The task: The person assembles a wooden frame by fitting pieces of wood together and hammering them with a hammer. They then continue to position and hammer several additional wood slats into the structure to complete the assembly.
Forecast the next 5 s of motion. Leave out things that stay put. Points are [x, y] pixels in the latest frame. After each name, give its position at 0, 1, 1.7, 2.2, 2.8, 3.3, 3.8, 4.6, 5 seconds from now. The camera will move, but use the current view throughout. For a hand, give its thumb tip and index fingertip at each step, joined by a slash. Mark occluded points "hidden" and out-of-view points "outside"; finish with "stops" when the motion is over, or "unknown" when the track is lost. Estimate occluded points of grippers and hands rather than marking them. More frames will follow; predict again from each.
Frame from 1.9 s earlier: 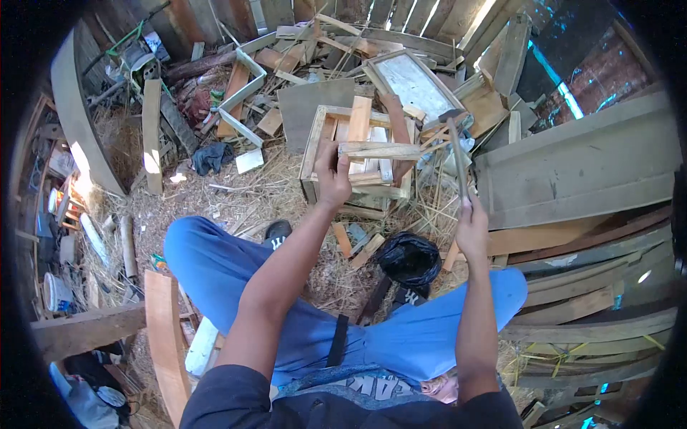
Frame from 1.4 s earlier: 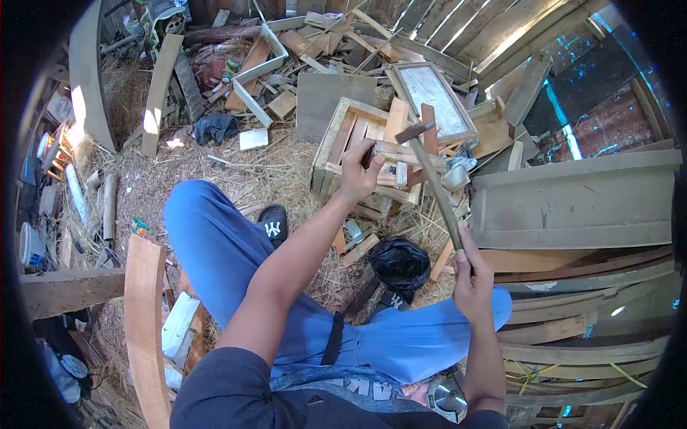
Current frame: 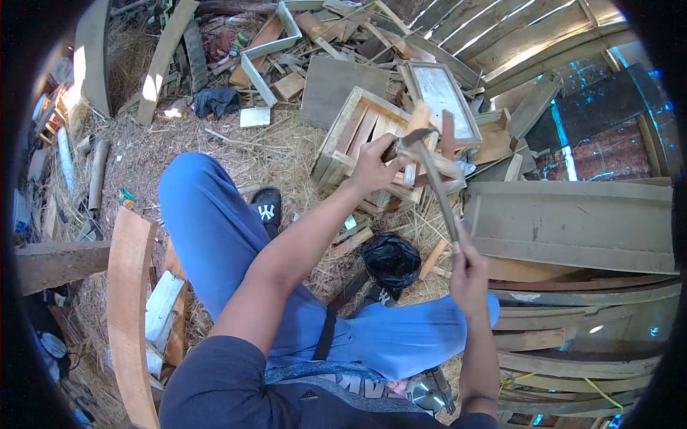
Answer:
long-handled hammer: [438, 188] [449, 185] [478, 175] [474, 175] [485, 133] [481, 122] stops
left hand: [409, 153]/[398, 142] [417, 167]/[394, 149] [416, 158]/[397, 149] [417, 153]/[397, 149] [396, 121]/[407, 131] [410, 110]/[414, 124] [408, 110]/[413, 122] [406, 141]/[403, 119] [409, 143]/[403, 120]
right hand: [457, 245]/[458, 218] [467, 248]/[468, 222] [483, 241]/[489, 215] [477, 241]/[484, 216] [461, 145]/[459, 154] [457, 143]/[456, 151] stops

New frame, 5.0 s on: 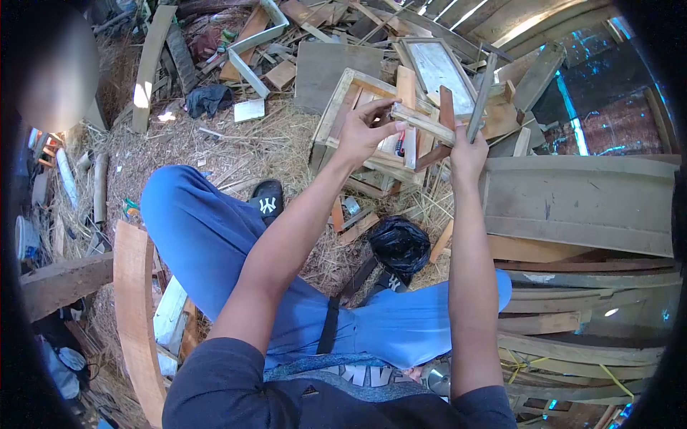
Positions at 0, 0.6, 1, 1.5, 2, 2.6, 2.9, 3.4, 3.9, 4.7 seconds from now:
long-handled hammer: [482, 99] [482, 103] [478, 100] [499, 102] [459, 147] [469, 134] [473, 118] [465, 120] [515, 87] [485, 139]
left hand: [403, 122]/[396, 98] [410, 132]/[403, 109] [405, 135]/[399, 108] [399, 138]/[396, 109] [397, 145]/[393, 120] [394, 149]/[400, 125] [395, 151]/[401, 128] [395, 147]/[399, 125] [396, 144]/[400, 123] [398, 149]/[401, 129]
right hand: [459, 120]/[456, 125] [461, 122]/[457, 125] [458, 120]/[454, 125] [479, 128]/[476, 132] [479, 197]/[479, 171] [499, 171]/[493, 150] [506, 149]/[494, 136] [505, 147]/[491, 134] [523, 149]/[519, 126] [504, 192]/[506, 170]

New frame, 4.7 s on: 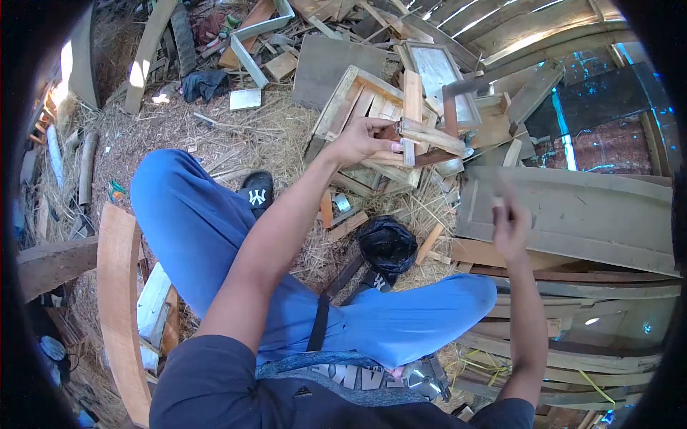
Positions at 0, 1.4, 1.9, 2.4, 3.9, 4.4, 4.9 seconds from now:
long-handled hammer: [485, 148] [502, 184] [482, 193] [471, 192] [430, 205] [420, 206] [427, 202]
wooden frame with slat legs: [426, 131] [429, 123] [444, 151] [440, 159] [386, 127] stops
left hand: [400, 149]/[403, 130] [419, 169]/[427, 154] [428, 198]/[439, 186] [425, 207]/[440, 193] [392, 170]/[394, 164] stops
right hand: [499, 199]/[502, 178] [477, 193]/[479, 190] [468, 193]/[460, 187] [457, 201]/[448, 202] [418, 244]/[433, 225] [412, 247]/[424, 225] [417, 229]/[424, 217]

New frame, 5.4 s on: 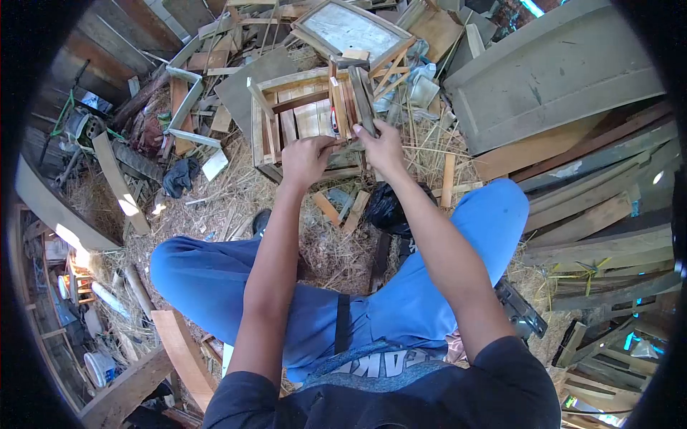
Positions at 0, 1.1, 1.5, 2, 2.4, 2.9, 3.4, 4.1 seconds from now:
long-handled hammer: [365, 109] [374, 117] [376, 118] [374, 122] [372, 121] [373, 121] [373, 121] [380, 105]
wooden frame with slat legs: [304, 113] [318, 118] [318, 118] [314, 118] [312, 118] [312, 119] [313, 119] [321, 100]
left hand: [332, 146]/[333, 139] [343, 151]/[342, 143] [344, 151]/[342, 142] [341, 155]/[337, 146] [343, 157]/[338, 148] [344, 159]/[339, 150] [344, 158]/[340, 148] [339, 142]/[337, 130]
right hand: [357, 126]/[365, 128] [362, 130]/[362, 134] [364, 132]/[364, 136] [362, 135]/[363, 144] [361, 137]/[360, 142] [361, 138]/[361, 146] [360, 136]/[360, 145] [366, 118]/[363, 121]

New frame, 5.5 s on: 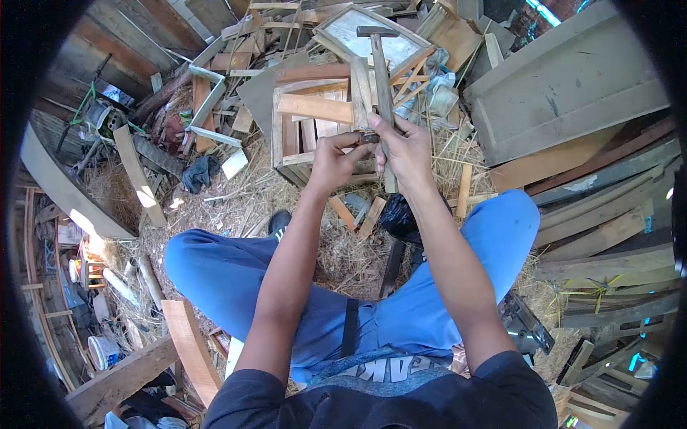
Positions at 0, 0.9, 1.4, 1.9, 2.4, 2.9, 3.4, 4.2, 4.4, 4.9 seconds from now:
long-handled hammer: [384, 99] [387, 99] [385, 98] [385, 97] [381, 99] [377, 100] [381, 104] [421, 149] [429, 139] [413, 160]
left hand: [367, 144]/[371, 138] [371, 143]/[374, 139] [371, 146]/[373, 140] [319, 114]/[309, 95] [314, 112]/[302, 95] [310, 113]/[301, 99] [316, 115]/[313, 100] [315, 117]/[318, 110] stops
right hand: [373, 114]/[369, 122] [377, 113]/[373, 115] [376, 115]/[376, 124] [374, 115]/[372, 122] [360, 136]/[364, 125] [358, 132]/[360, 125] [365, 133]/[366, 126] [453, 199]/[443, 157] [454, 191]/[446, 149] [452, 196]/[439, 159]

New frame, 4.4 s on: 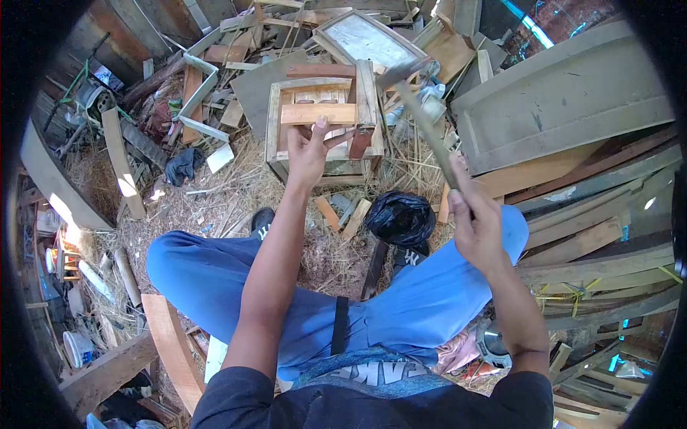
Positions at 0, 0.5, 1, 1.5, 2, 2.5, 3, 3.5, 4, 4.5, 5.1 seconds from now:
long-handled hammer: [434, 142] [417, 159] [414, 162] [450, 135] [460, 126] [414, 157] [399, 169] [412, 116] [383, 123] [383, 123] [402, 120]
wooden frame with slat legs: [331, 110] [335, 110] [331, 111] [332, 110] [331, 110] [330, 110] [328, 107] [336, 108] [334, 111] [336, 111] [341, 139]
left hand: [322, 113]/[320, 106] [325, 113]/[321, 105] [325, 114]/[326, 104] [326, 115]/[327, 106] [321, 115]/[320, 101] [323, 114]/[322, 103] [323, 113]/[321, 101] [330, 112]/[315, 101] [332, 121]/[318, 109] [269, 114]/[297, 101] [254, 80]/[263, 78]
right hand: [452, 190]/[449, 151] [449, 195]/[443, 160] [441, 205]/[433, 168] [459, 196]/[464, 159] [455, 191]/[464, 150] [451, 190]/[451, 152] [429, 206]/[422, 172] [393, 134]/[398, 137] [367, 140]/[370, 137] [369, 137]/[367, 132] [396, 129]/[389, 138]

